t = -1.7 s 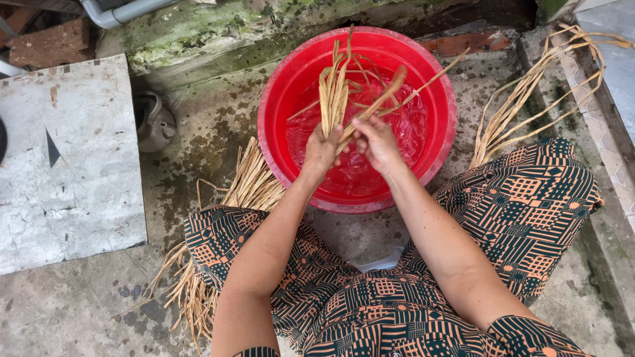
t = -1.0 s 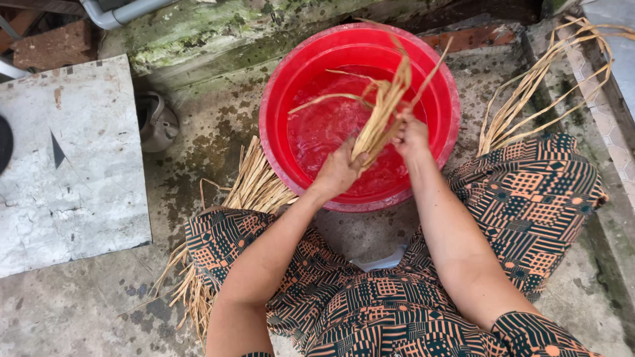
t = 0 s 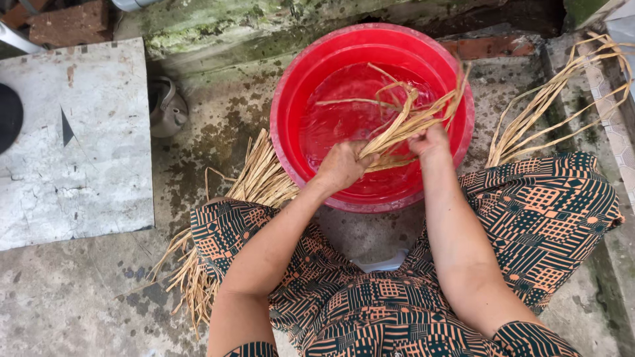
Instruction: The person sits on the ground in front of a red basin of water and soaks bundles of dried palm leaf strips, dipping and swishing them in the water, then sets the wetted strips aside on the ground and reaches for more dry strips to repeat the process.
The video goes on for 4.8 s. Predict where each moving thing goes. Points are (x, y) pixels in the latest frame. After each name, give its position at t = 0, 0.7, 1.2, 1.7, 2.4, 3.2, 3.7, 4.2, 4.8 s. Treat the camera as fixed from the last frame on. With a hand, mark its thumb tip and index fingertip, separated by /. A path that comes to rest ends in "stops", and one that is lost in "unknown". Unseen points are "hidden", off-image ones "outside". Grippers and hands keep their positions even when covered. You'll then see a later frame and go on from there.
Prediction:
bundle of dried palm leaf strips: (405, 125) (373, 107) (373, 110) (373, 121) (367, 115) (386, 131) (381, 120) (378, 141) (385, 131)
left hand: (378, 155)/(374, 151) (362, 133)/(361, 127) (365, 138)/(354, 133) (357, 147)/(352, 139) (360, 139)/(353, 131) (374, 151)/(367, 137) (365, 141)/(357, 140) (352, 148)/(352, 146) (371, 165)/(362, 156)
right hand: (422, 103)/(421, 108) (379, 113)/(379, 117) (373, 120)/(373, 126) (433, 111)/(426, 113) (378, 119)/(374, 122) (398, 109)/(396, 120) (374, 113)/(372, 120) (450, 109)/(425, 114) (387, 114)/(374, 115)

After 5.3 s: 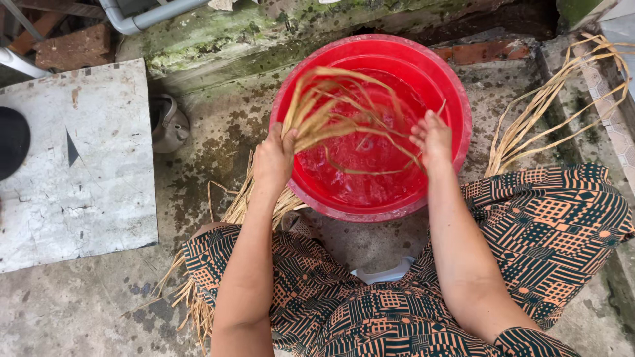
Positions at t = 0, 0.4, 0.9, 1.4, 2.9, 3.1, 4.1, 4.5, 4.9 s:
bundle of dried palm leaf strips: (322, 117) (371, 131) (390, 152) (405, 159) (385, 133) (394, 161) (389, 169) (379, 154) (379, 154)
left hand: (294, 130)/(280, 126) (366, 165)/(349, 150) (386, 200)/(371, 191) (385, 205)/(373, 202) (369, 155)/(370, 157) (390, 176)/(386, 176) (392, 178)/(380, 184) (362, 173)/(362, 173) (388, 168)/(377, 175)
right hand: (432, 105)/(422, 111) (355, 140)/(344, 140) (389, 123)/(383, 129) (408, 119)/(399, 120) (394, 104)/(387, 105) (396, 109)/(391, 113) (392, 119)/(388, 122) (474, 102)/(439, 99) (368, 131)/(367, 130)

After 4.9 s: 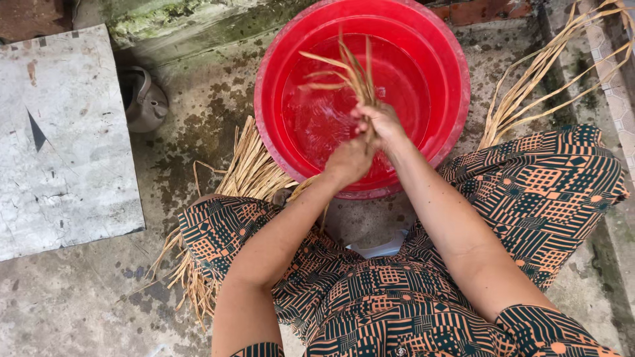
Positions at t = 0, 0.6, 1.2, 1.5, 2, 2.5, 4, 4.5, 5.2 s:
bundle of dried palm leaf strips: (368, 124) (309, 80) (353, 97) (341, 106) (332, 97) (339, 87) (332, 96) (321, 89) (353, 113)
left hand: (378, 139)/(367, 147) (305, 55)/(322, 54) (337, 132)/(333, 141) (359, 139)/(359, 148) (351, 126)/(363, 122) (346, 119)/(363, 118) (343, 129)/(355, 129) (319, 121)/(334, 120) (385, 184)/(376, 181)
right hand: (357, 99)/(355, 99) (320, 148)/(313, 120) (378, 126)/(390, 124) (350, 151)/(352, 155) (337, 132)/(339, 135) (344, 120)/(340, 117) (335, 135)/(332, 127) (332, 130)/(335, 114) (354, 141)/(363, 138)

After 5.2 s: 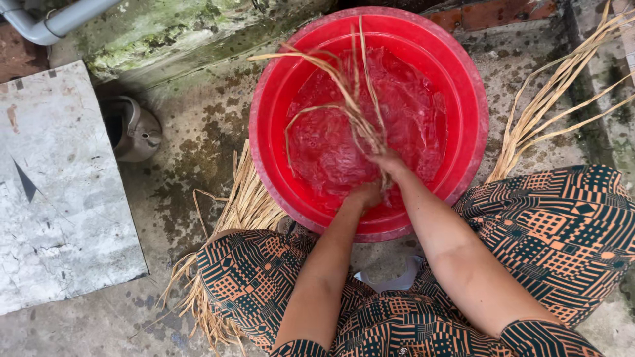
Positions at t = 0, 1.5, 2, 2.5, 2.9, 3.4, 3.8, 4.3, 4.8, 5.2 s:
bundle of dried palm leaf strips: (357, 117) (381, 109) (344, 104) (374, 125) (408, 129) (421, 123) (384, 114) (419, 150) (362, 109) (396, 144)
left hand: (393, 191)/(384, 186) (397, 133)/(391, 138) (347, 110)/(370, 106) (377, 116)/(390, 134) (415, 143)/(405, 149) (410, 148)/(406, 155) (380, 132)/(383, 137) (412, 176)/(402, 183) (361, 122)/(368, 125) (403, 153)/(396, 165)
right hand: (359, 149)/(369, 143) (377, 95)/(361, 99) (350, 116)/(359, 97) (375, 106)/(367, 113) (427, 56)/(417, 58) (463, 39)/(444, 53) (414, 61)/(397, 68) (434, 75)/(423, 75) (412, 68)/(387, 75) (392, 92)/(384, 97)

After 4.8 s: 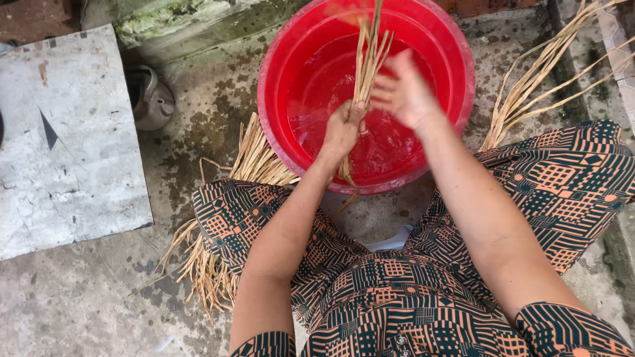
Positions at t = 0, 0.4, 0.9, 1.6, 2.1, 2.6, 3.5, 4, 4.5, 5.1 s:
bundle of dried palm leaf strips: (362, 91) (394, 127) (336, 76) (395, 77) (388, 81) (355, 84) (356, 84) (361, 101) (372, 98) (357, 93)
left hand: (361, 103)/(368, 108) (399, 132)/(393, 147) (343, 81)/(350, 77) (391, 105)/(386, 99) (386, 103)/(390, 101) (382, 146)/(377, 156) (367, 120)/(378, 123) (372, 140)/(380, 147) (381, 126)/(385, 140) (370, 118)/(375, 123)
right hand: (408, 49)/(387, 61) (392, 78)/(384, 84) (405, 55)/(360, 66) (388, 70)/(382, 69) (384, 72)/(377, 72) (355, 138)/(359, 137) (359, 105)/(358, 106) (367, 138)/(375, 128) (371, 123)/(376, 116) (361, 136)/(363, 130)

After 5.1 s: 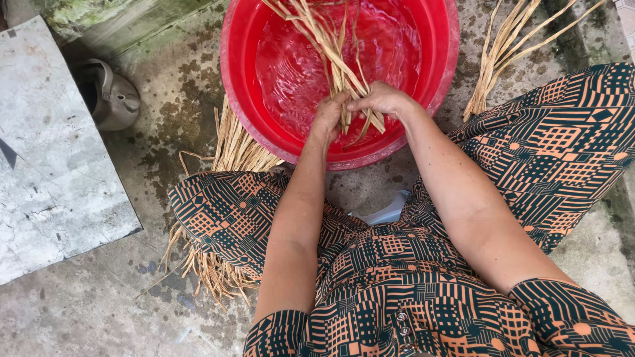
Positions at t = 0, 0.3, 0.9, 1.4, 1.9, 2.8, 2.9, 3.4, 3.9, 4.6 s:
bundle of dried palm leaf strips: (332, 55) (334, 50) (321, 50) (329, 43) (339, 49) (330, 56) (325, 50) (331, 57) (384, 19) (336, 28)
left hand: (350, 81)/(357, 86) (352, 75)/(354, 87) (331, 65)/(342, 73) (332, 64)/(345, 71) (344, 77)/(351, 75) (335, 118)/(334, 114) (338, 114)/(332, 111) (352, 91)/(356, 96) (243, 29)/(254, 22) (319, 96)/(324, 94)
right hand: (343, 103)/(344, 96) (362, 53)/(364, 60) (350, 63)/(354, 72) (344, 75)/(340, 78) (341, 82)/(339, 84) (323, 122)/(328, 125) (340, 94)/(342, 101) (340, 125)/(341, 127) (493, 43)/(483, 34) (366, 94)/(366, 96)

